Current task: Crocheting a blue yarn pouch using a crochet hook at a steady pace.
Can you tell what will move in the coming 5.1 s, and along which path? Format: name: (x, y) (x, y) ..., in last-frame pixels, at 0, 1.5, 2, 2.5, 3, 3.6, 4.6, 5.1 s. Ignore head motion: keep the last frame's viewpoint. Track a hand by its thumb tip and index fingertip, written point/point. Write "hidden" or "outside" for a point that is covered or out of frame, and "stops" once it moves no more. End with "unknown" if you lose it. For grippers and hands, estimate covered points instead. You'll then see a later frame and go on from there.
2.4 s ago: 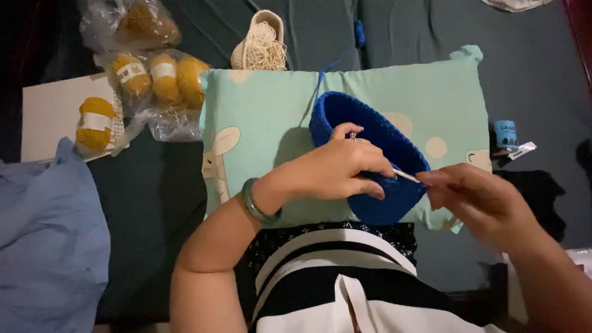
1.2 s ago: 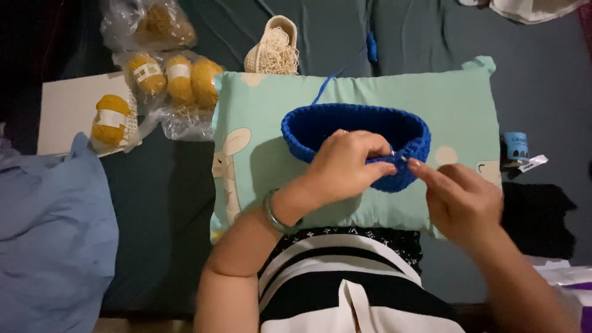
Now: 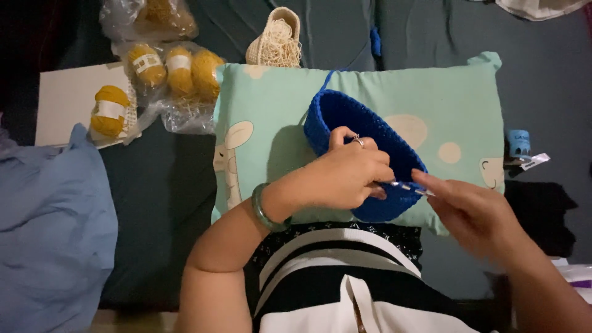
blue crocheted pouch: (370, 153) (363, 157) (380, 151) (382, 156) (384, 158) (396, 160) (413, 139) (417, 144)
metal crochet hook: (416, 190) (427, 215) (416, 180) (424, 173) (426, 176) (438, 161) (466, 117) (461, 126)
left hand: (381, 192)/(374, 194) (380, 223)/(374, 210) (407, 206)/(382, 192) (405, 190)/(383, 185) (396, 208)/(388, 187) (429, 151)/(432, 162) (393, 107)/(429, 99) (413, 142)/(421, 152)
right hand: (433, 205)/(417, 175) (458, 216)/(449, 215) (429, 195)/(421, 174) (427, 194)/(430, 173) (423, 203)/(422, 207) (445, 180)/(438, 181) (485, 131)/(464, 114) (482, 140)/(466, 124)

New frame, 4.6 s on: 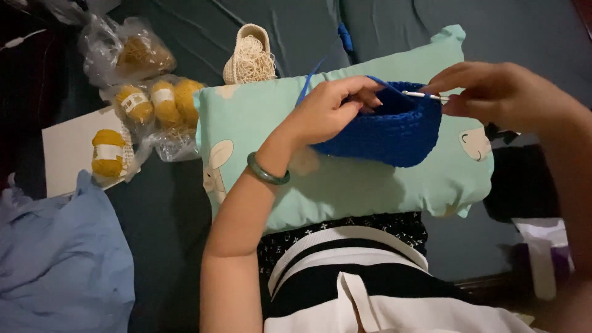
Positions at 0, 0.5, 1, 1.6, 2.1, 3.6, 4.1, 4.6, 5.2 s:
blue crocheted pouch: (379, 128) (384, 133) (360, 127) (367, 141) (361, 122) (366, 140) (369, 139) (372, 127) (370, 135)
metal crochet hook: (427, 96) (425, 106) (419, 118) (423, 155) (411, 126) (405, 149) (406, 152) (413, 134) (418, 148)
left hand: (352, 101)/(384, 87) (374, 132)/(384, 140) (400, 145)/(409, 104) (396, 162)/(413, 124) (405, 141)/(402, 111) (395, 158)/(375, 164) (388, 156)/(390, 148) (406, 146)/(400, 139) (389, 147)/(400, 152)
right hand: (448, 107)/(425, 94) (447, 116)/(430, 104) (444, 132)/(425, 111) (480, 157)/(430, 152) (430, 146)/(416, 130) (429, 164)/(413, 140) (443, 159)/(414, 153) (447, 148)/(415, 136) (464, 157)/(420, 150)

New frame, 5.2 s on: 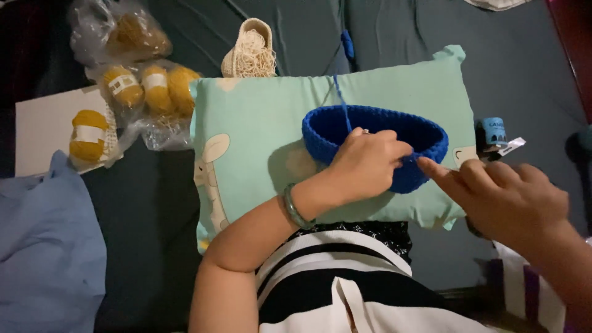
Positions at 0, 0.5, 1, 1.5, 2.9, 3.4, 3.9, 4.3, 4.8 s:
blue crocheted pouch: (376, 144) (378, 144) (378, 149) (377, 153) (352, 176) (373, 172) (378, 160) (386, 161) (346, 147)
metal crochet hook: (421, 161) (420, 152) (414, 158) (411, 165) (419, 208) (407, 179) (402, 173) (423, 163) (386, 137)
small blue yarn bundle: (348, 44) (348, 44) (348, 44) (348, 44) (341, 48) (344, 51) (342, 55) (344, 64) (332, 64)
left hand: (393, 157)/(403, 163) (400, 162)/(401, 166) (403, 162)/(411, 142) (412, 179)/(405, 164) (377, 216)/(363, 202) (388, 205)/(380, 190) (401, 192)/(412, 178) (382, 180)/(393, 170) (364, 157)/(372, 141)
right hand: (465, 174)/(424, 163) (440, 172)/(425, 154) (436, 180)/(423, 159) (426, 180)/(429, 171) (431, 216)/(434, 208) (442, 196)/(411, 170) (446, 185)/(409, 164) (448, 169)/(422, 158) (417, 141)/(395, 134)

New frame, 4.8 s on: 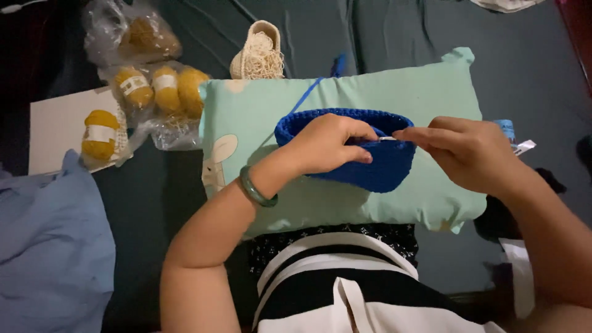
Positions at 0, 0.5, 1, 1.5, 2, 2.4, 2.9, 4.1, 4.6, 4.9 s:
blue crocheted pouch: (352, 148) (351, 150) (352, 129) (363, 139) (373, 157) (373, 156) (370, 155) (356, 188) (373, 176) (379, 165)
metal crochet hook: (392, 139) (403, 157) (396, 135) (418, 149) (422, 167) (409, 160) (410, 170) (420, 212) (401, 194) (419, 179)
small blue yarn bundle: (339, 66) (318, 64) stops
left hand: (370, 158)/(378, 143) (381, 158)/(375, 158) (388, 148)/(375, 149) (387, 151)/(390, 142) (389, 167)/(396, 171) (389, 158)/(406, 143) (414, 189)/(405, 155) (394, 229)/(373, 212) (393, 212)/(401, 203) (401, 199)/(392, 188)
right hand: (423, 143)/(401, 135) (454, 164)/(407, 155) (426, 154)/(399, 136) (424, 147)/(400, 145) (446, 178)/(426, 161) (435, 181)/(415, 155) (421, 180)/(426, 172) (440, 213)/(429, 214) (438, 211)/(408, 187) (443, 191)/(419, 173)

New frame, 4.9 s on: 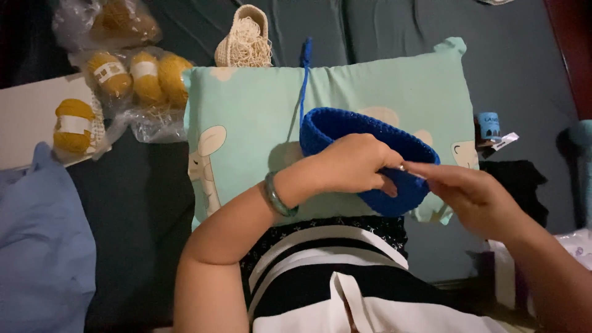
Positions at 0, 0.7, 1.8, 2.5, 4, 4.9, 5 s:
blue crocheted pouch: (372, 159) (340, 137) (341, 124) (356, 147) (358, 164) (346, 181) (346, 182)
metal crochet hook: (412, 173) (379, 139) (377, 125) (398, 153) (392, 173) (407, 203) (407, 207)
small blue yarn bundle: (307, 51) (290, 53) (293, 57) stops
left hand: (395, 194)/(386, 183) (350, 154)/(356, 148) (371, 145)/(370, 130) (368, 151)/(378, 156) (403, 192)/(386, 161) (381, 204)/(370, 199) (377, 209)/(366, 204)
right hand: (436, 186)/(412, 167) (405, 150)/(397, 151) (400, 147)/(379, 134) (447, 155)/(404, 156) (421, 181)/(400, 175) (419, 208)/(423, 209) (418, 214)/(427, 212)

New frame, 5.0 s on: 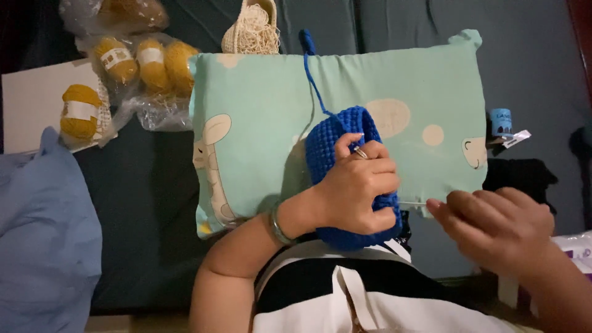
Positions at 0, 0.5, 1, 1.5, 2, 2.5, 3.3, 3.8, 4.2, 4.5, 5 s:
blue crocheted pouch: (354, 176) (370, 161) (365, 144) (341, 127) (355, 136) (362, 153) (359, 151) (360, 154) (364, 179) (340, 180) (365, 166)
metal crochet hook: (416, 203) (400, 181) (396, 153) (393, 139) (392, 139) (399, 162) (393, 150) (391, 164) (403, 187) (403, 202) (393, 179)
small blue yarn bundle: (307, 42) (307, 42) (307, 42) (314, 44) (325, 50) stops
left hand: (385, 204)/(374, 199) (380, 193)/(362, 184) (367, 157)/(374, 146) (366, 142)/(355, 150) (368, 146)/(367, 139) (363, 161)/(368, 170) (377, 145)/(384, 132) (400, 190)/(382, 157) (399, 196)/(385, 187) (368, 209)/(363, 200) (365, 189)/(391, 178)
right hand: (427, 211)/(437, 210) (428, 198)/(404, 177) (430, 162)/(407, 150) (424, 145)/(384, 136) (418, 141)/(387, 139) (430, 173)/(405, 158) (418, 170)/(402, 150) (414, 180)/(408, 172) (414, 192)/(418, 192) (412, 208)/(435, 211) (430, 194)/(399, 173)

